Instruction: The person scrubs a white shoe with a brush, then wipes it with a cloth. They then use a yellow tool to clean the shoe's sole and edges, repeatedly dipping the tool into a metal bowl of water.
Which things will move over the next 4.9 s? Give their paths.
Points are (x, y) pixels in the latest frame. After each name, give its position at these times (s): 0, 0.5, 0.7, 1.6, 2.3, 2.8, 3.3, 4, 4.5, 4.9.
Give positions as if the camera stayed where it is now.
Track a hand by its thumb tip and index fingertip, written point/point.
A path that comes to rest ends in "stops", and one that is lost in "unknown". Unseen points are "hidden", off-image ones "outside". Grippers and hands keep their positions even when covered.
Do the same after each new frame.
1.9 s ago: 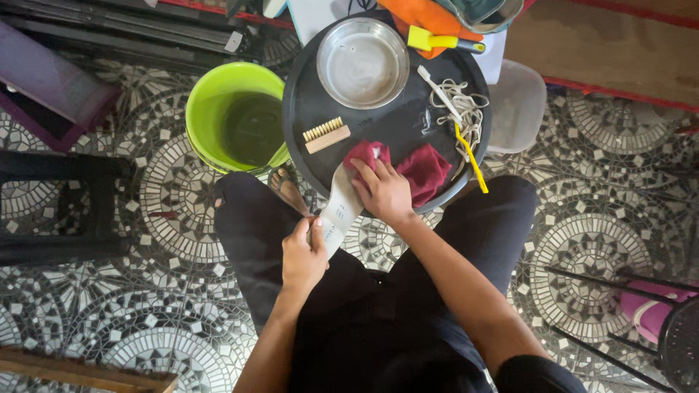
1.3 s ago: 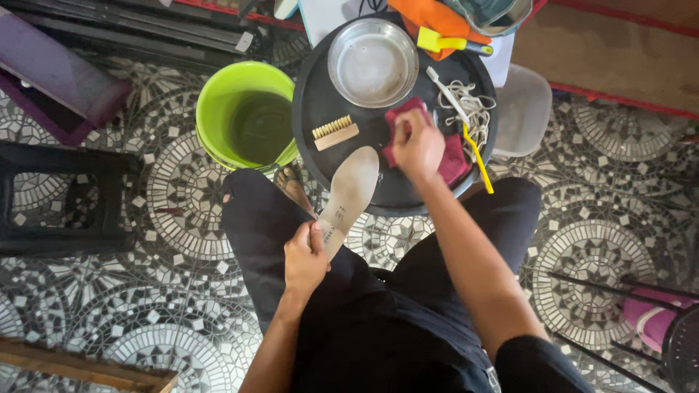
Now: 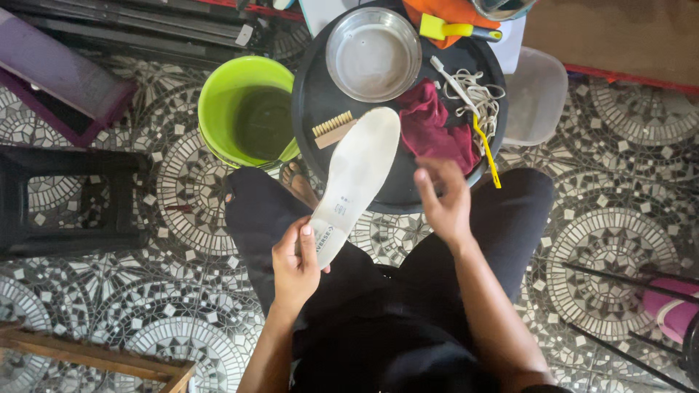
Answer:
white shoe insole: (353, 183) (386, 191) (377, 184) (355, 171) (359, 176) (359, 176) (360, 180) (363, 175) stops
yellow toothbrush: (486, 151) (486, 151) (486, 151) (482, 144) (423, 100) (394, 74) (397, 73) (387, 153) (377, 169) (383, 160)
left hand: (306, 230)/(318, 221) (336, 226)/(341, 210) (329, 215)/(327, 189) (339, 207)/(328, 197) (343, 203)/(335, 197) (340, 205)/(335, 199) (336, 210)/(332, 207) (349, 204)/(342, 201) stops
right hand: (421, 169)/(421, 156) (407, 182)/(405, 183) (404, 199)/(403, 198) (479, 159)/(509, 143) (448, 107)/(444, 100) (404, 74)/(406, 70) (415, 80)/(415, 79) (392, 158)/(396, 155) (389, 164)/(392, 160) (394, 161)/(401, 163)

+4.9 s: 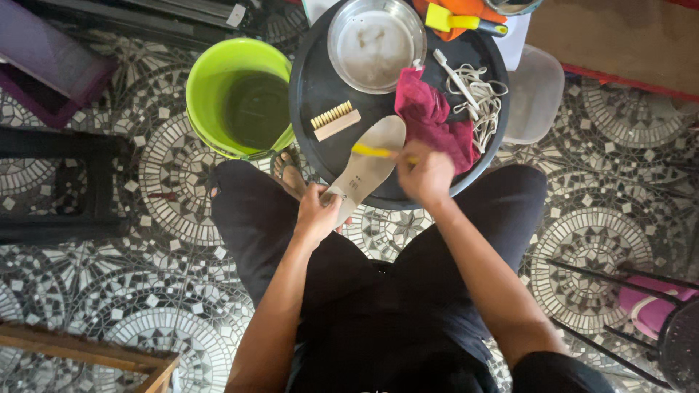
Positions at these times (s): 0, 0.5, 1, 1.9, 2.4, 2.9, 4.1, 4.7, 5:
yellow toothbrush: (386, 154) (381, 162) (382, 159) (382, 158) (382, 158) (404, 137) (414, 136) (403, 161) (413, 149)
left hand: (349, 200)/(341, 195) (348, 198)/(341, 194) (351, 198)/(343, 193) (351, 198)/(342, 192) (351, 198)/(343, 192) (351, 198)/(343, 192) (342, 213)/(335, 208) stops
right hand: (396, 155)/(404, 157) (396, 158)/(404, 159) (394, 157)/(403, 160) (398, 157)/(406, 161) (399, 158)/(406, 163) (413, 142)/(420, 149) (414, 146)/(421, 153) (414, 156)/(422, 163) (419, 154)/(427, 160)

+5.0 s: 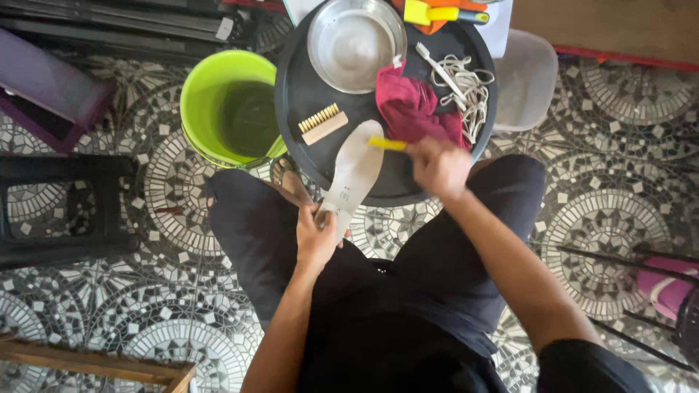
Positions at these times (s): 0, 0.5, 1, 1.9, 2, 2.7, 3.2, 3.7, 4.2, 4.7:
yellow toothbrush: (401, 146) (400, 127) (393, 129) (367, 170) (375, 160) (372, 153) (379, 150) (385, 141) (382, 85) (395, 82)
right hand: (407, 151)/(415, 156) (403, 136)/(412, 144) (394, 140)/(400, 145) (383, 162)/(393, 166) (381, 164)/(390, 166) (376, 157)/(385, 163) (387, 153)/(395, 156) (392, 148)/(400, 153) (390, 92)/(401, 98) (404, 93)/(415, 103)

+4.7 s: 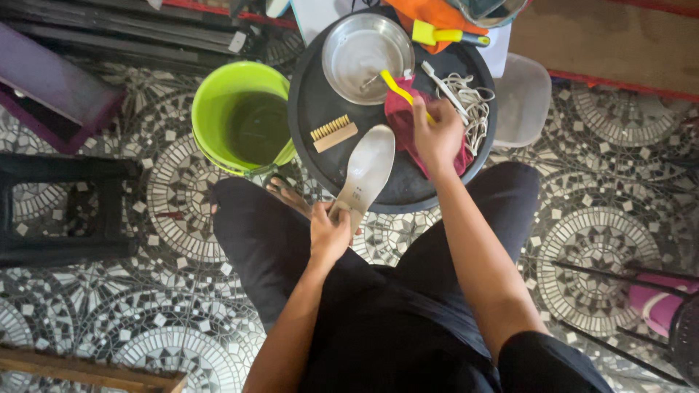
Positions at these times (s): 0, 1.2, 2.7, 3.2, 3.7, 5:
yellow toothbrush: (405, 96) (391, 199) (391, 180) (408, 153) (413, 145) (398, 141)
right hand: (413, 107)/(423, 116) (404, 187)/(417, 193) (402, 175)/(416, 181) (412, 157)/(426, 161) (413, 148)/(429, 154) (400, 141)/(415, 152)

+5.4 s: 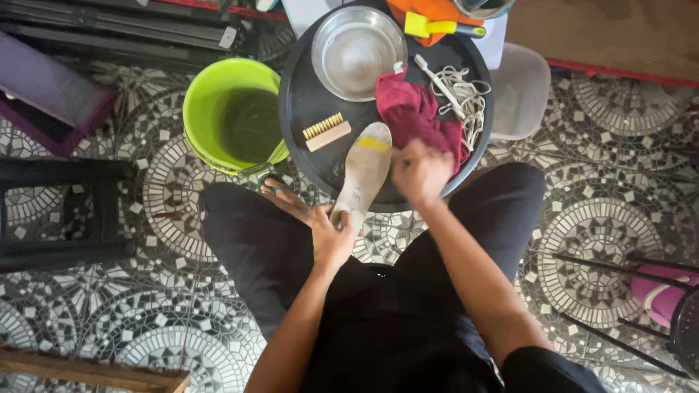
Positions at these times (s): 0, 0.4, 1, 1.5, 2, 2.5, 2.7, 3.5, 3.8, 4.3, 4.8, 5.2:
yellow toothbrush: (389, 148) (400, 145) (386, 172) (392, 151) (388, 152) (386, 152) (373, 170) (374, 174) (373, 179) (382, 164) (397, 154) (382, 182)
right hand: (390, 156)/(405, 161) (404, 150)/(418, 157) (395, 159)/(414, 166) (396, 159)/(410, 160) (391, 155)/(406, 158) (389, 153)/(402, 161) (381, 165)/(397, 164) (384, 162)/(398, 167) (380, 171)/(391, 172) (387, 164)/(401, 167) (398, 154)/(414, 157) (391, 176)/(408, 179)

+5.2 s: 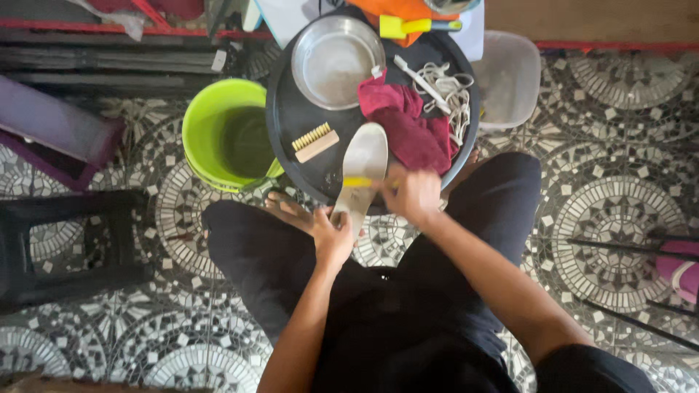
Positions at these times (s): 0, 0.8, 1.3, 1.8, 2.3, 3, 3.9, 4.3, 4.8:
white shoe insole: (359, 180) (359, 174) (359, 184) (351, 193) (344, 179) (330, 198) (360, 193) (351, 185) (355, 199)
dark red cloth: (404, 126) (404, 126) (404, 126) (404, 126) (404, 126) (440, 125) (389, 157) (370, 174) (398, 137)
yellow toothbrush: (374, 183) (406, 167) (409, 178) (420, 196) (447, 163) (472, 106) (358, 141) (340, 186) (370, 109)
left hand: (354, 214)/(344, 210) (351, 213)/(341, 209) (353, 216)/(340, 208) (324, 175)/(303, 153) (291, 179)/(278, 174) (325, 242)/(311, 222) (358, 231)/(352, 210) (346, 222)/(344, 205) (344, 238)/(345, 212)
right hand: (382, 177)/(400, 178) (410, 174)/(426, 178) (411, 182)/(422, 188) (407, 204)/(403, 179) (431, 177)/(442, 182) (442, 127)/(465, 103) (367, 147)/(377, 135) (348, 183)/(356, 167) (384, 118)/(398, 105)

